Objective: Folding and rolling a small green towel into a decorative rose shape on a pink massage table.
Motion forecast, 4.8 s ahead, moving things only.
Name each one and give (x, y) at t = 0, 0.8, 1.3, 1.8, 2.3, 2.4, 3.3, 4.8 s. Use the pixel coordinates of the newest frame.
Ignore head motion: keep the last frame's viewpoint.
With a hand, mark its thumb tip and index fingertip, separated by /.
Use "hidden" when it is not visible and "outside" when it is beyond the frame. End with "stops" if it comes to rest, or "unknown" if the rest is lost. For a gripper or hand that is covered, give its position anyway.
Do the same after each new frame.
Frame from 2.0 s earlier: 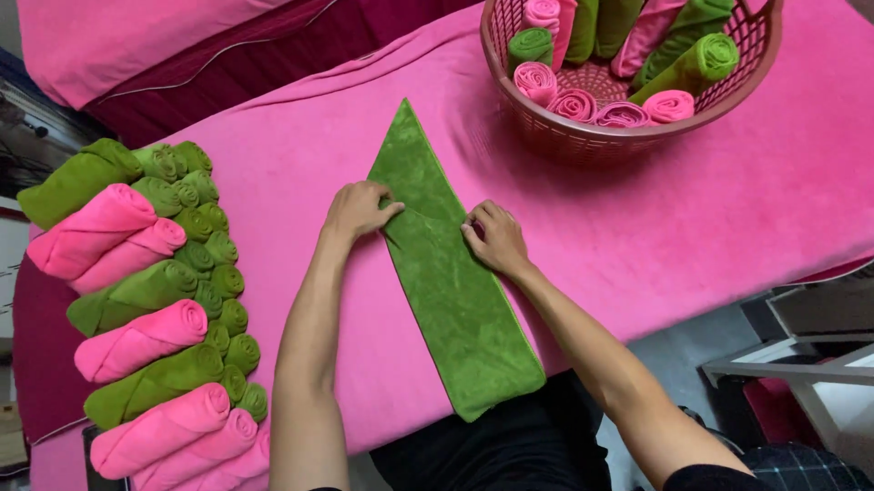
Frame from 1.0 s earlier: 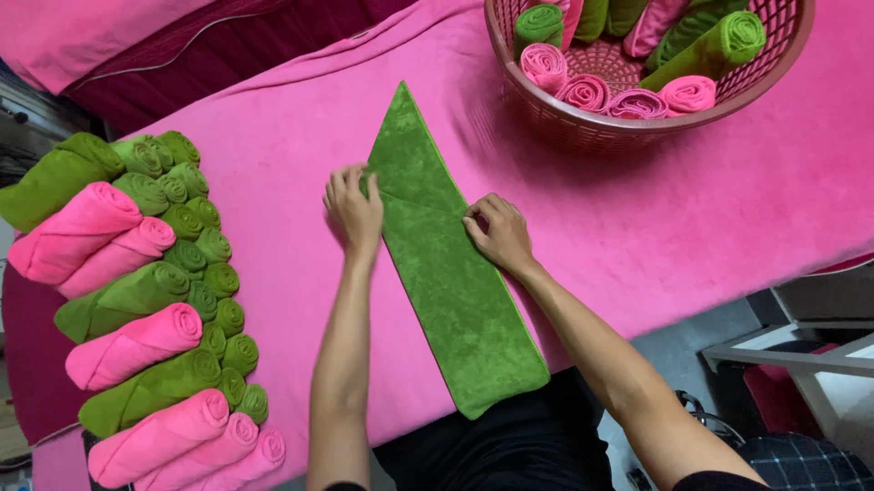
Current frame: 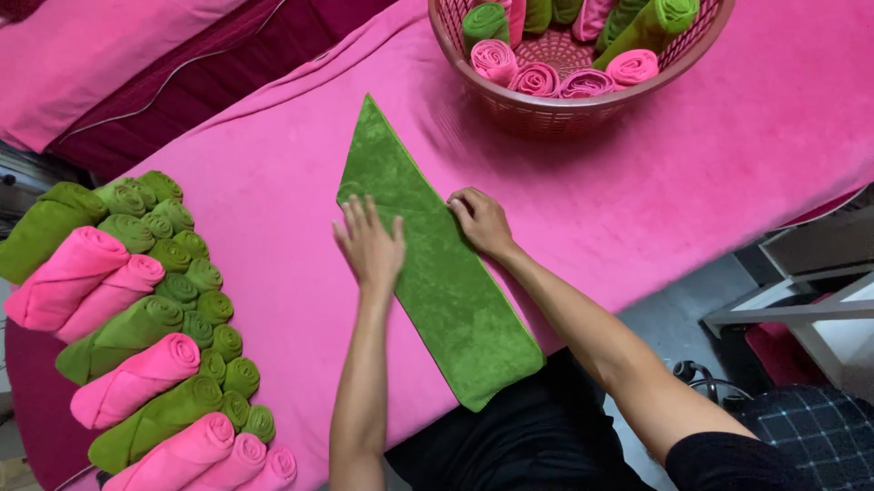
small green towel: (434, 266) (417, 255) (412, 263) (409, 264) (399, 270) (398, 267) (367, 253) (382, 281)
left hand: (399, 218)/(367, 197) (550, 398)/(535, 355) (474, 405)/(464, 405) (488, 419)/(482, 427) (495, 423)/(478, 432) (495, 426)/(485, 422) (465, 461)/(459, 401) (428, 378)/(405, 364)
right hand: (452, 201)/(448, 203) (452, 198)/(444, 199) (394, 343)/(385, 304) (429, 417)/(417, 367) (333, 273)/(335, 231) (333, 257)/(331, 219) (344, 204)/(339, 195) (455, 332)/(439, 293)

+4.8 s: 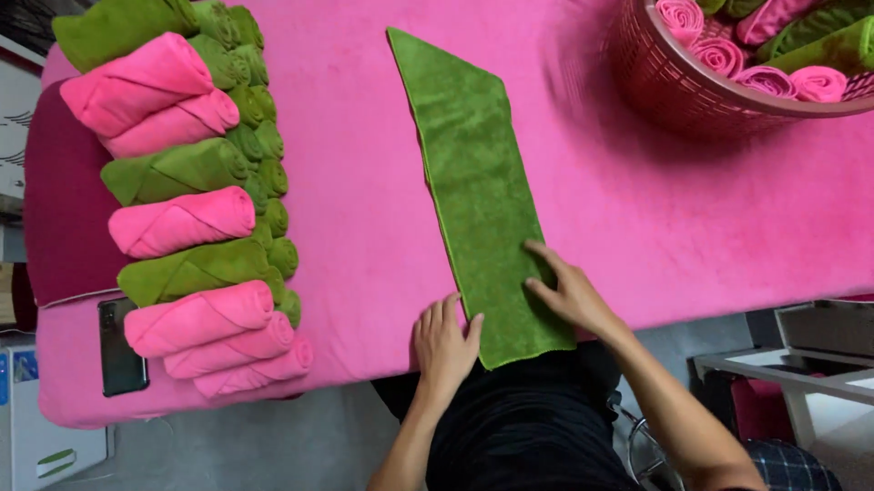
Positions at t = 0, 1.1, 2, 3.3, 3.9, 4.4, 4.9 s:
left hand: (480, 317)/(458, 297) (487, 194)/(476, 163) (446, 48)/(414, 28) (485, 386)/(482, 364) (482, 367)/(473, 389) (485, 370)/(471, 395) (451, 244)/(427, 227)
right hand: (527, 283)/(523, 239) (483, 212)/(482, 178) (488, 215)/(489, 175) (543, 360)/(532, 321) (554, 360)/(538, 343) (554, 347)/(556, 344) (539, 224)/(547, 213)

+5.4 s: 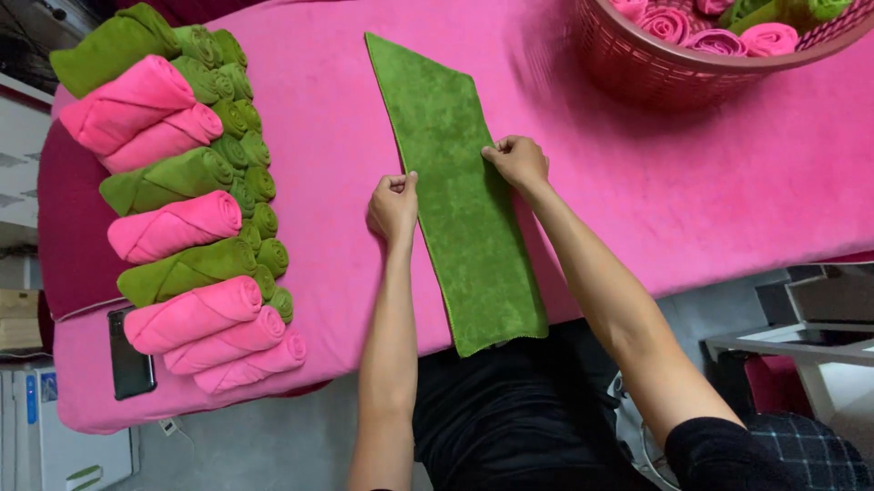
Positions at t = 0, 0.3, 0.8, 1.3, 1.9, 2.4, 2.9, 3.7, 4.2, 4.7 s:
left hand: (412, 175)/(408, 181) (410, 177)/(406, 181) (409, 180)/(396, 173) (409, 180)/(399, 176) (449, 179)/(424, 152) (450, 87)/(416, 68) (434, 58)/(399, 41) (479, 229)/(455, 194) (462, 338)/(479, 318) (468, 347)/(485, 336)
right hand: (483, 150)/(491, 153) (486, 153)/(495, 142) (467, 151)/(483, 154) (473, 151)/(492, 135) (459, 179)/(469, 140) (469, 186)/(471, 147) (477, 186)/(476, 147) (475, 192)/(475, 153) (537, 321)/(507, 316) (550, 324)/(525, 316)

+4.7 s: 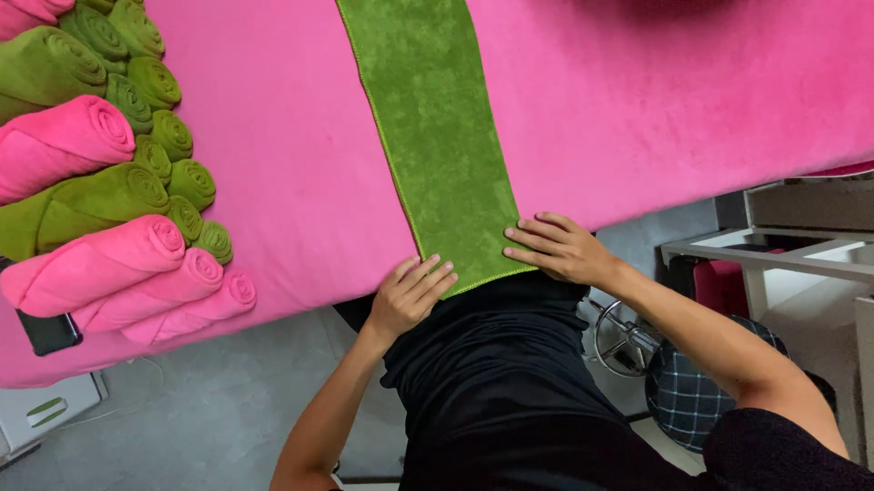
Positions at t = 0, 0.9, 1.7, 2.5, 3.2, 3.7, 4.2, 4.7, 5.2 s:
small green towel: (430, 106) (434, 109) (428, 106) (411, 38) (406, 35) (406, 35) (406, 35) (406, 35) (410, 41)
left hand: (441, 288)/(458, 275) (423, 272)/(448, 261) (428, 249)/(424, 241) (374, 93)/(365, 88) (392, 110)/(374, 76) (426, 139)/(404, 84) (417, 128)/(368, 83) (431, 188)/(426, 161) (398, 190)/(408, 157)
right hand: (531, 261)/(503, 252) (537, 243)/(508, 236) (509, 217)/(513, 211) (462, 59)/(475, 58) (467, 61)/(470, 23) (420, 131)/(413, 82) (433, 119)/(430, 70) (463, 181)/(453, 153) (485, 168)/(464, 150)

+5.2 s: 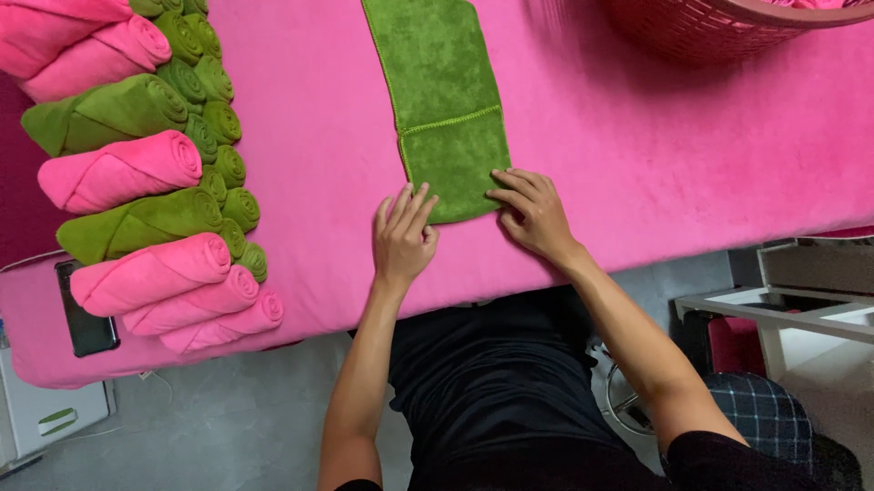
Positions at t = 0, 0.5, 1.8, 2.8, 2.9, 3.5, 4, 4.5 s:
small green towel: (445, 98) (444, 112) (448, 128) stops
left hand: (424, 224)/(436, 195) (415, 237)/(435, 221) (430, 243)/(423, 238) (492, 257)/(489, 220) (493, 259)/(489, 221) (468, 263)/(452, 220) (433, 258)/(446, 245) (428, 253)/(436, 243)
right hand: (504, 210)/(487, 193) (505, 218)/(497, 212) (501, 230)/(504, 222) (472, 271)/(468, 234) (473, 275)/(469, 232) (486, 256)/(477, 223) (492, 241)/(483, 226) (494, 236)/(485, 224)

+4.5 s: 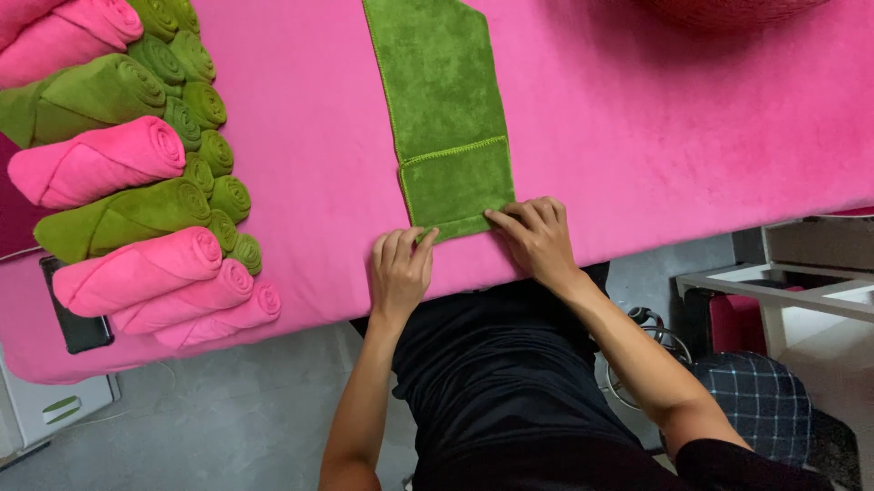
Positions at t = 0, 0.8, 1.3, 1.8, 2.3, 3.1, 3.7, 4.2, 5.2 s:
small green towel: (445, 112) (445, 112) (446, 113) (445, 113) (445, 112) (443, 113) (443, 112) (443, 102) (436, 92)
left hand: (427, 243)/(436, 233) (420, 240)/(431, 221) (420, 228)/(416, 210) (414, 210)/(410, 203) (438, 225)/(425, 210) (424, 213)/(416, 200) (432, 216)/(409, 192) (421, 195)/(405, 174) (430, 183)/(406, 154)
right hand: (496, 224)/(487, 213) (505, 225)/(495, 212) (509, 213)/(511, 189) (505, 198)/(512, 178) (503, 192)/(511, 178) (497, 209)/(500, 184) (505, 188)/(506, 164) (503, 163)/(510, 145) (492, 156)/(497, 127)

